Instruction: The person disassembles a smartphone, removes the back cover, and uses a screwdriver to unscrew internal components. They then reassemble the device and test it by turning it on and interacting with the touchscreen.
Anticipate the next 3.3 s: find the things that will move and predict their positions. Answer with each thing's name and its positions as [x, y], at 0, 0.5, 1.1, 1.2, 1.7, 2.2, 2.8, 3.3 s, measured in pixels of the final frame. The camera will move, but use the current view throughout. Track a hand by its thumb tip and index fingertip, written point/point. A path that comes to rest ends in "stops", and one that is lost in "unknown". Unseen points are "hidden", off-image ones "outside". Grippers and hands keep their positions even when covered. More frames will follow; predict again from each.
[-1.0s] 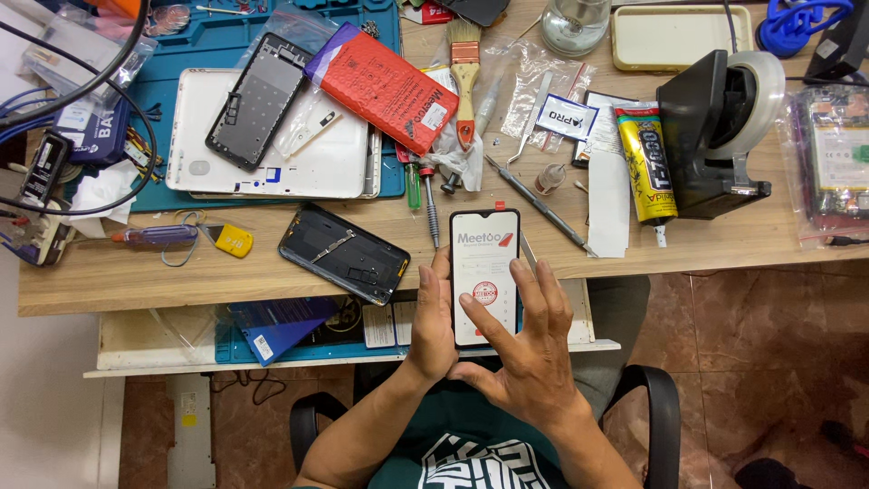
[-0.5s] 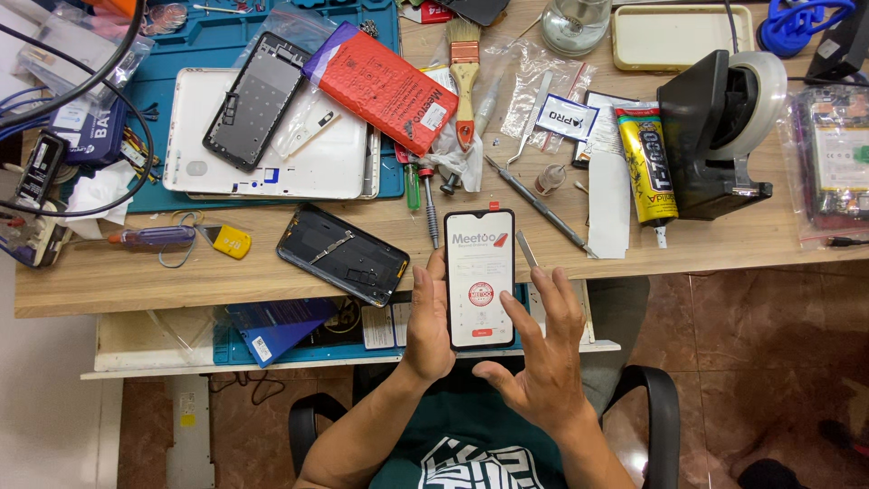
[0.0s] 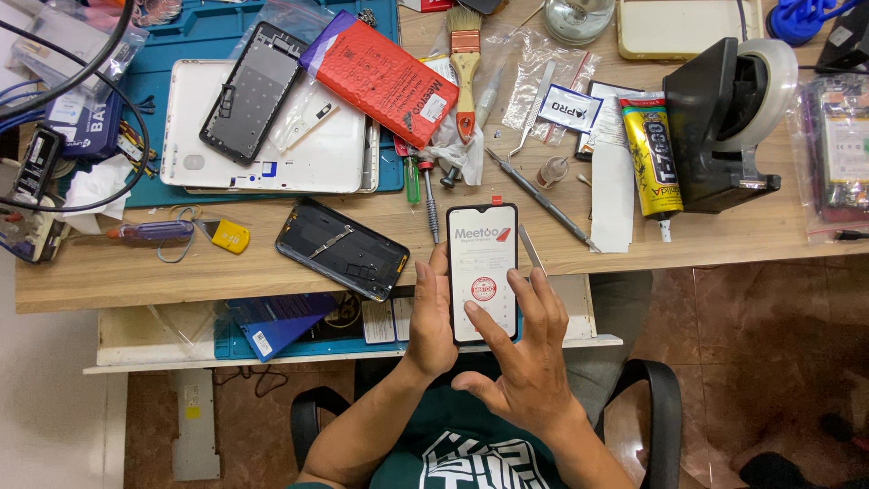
smartphone with white Meetoo screen film: [483, 274] [480, 273] [475, 272] [475, 273] [468, 271] stops
left hand: [420, 267]/[476, 235] [417, 268]/[470, 236] [411, 269]/[464, 235] [412, 268]/[465, 236] [405, 268]/[461, 236] [402, 269]/[456, 235] stops
right hand: [457, 394]/[469, 315] [492, 372]/[505, 306] [475, 381]/[486, 320] [469, 379]/[479, 316] [460, 392]/[462, 329] [495, 382]/[508, 326] [490, 380]/[493, 330] [494, 373]/[491, 330]

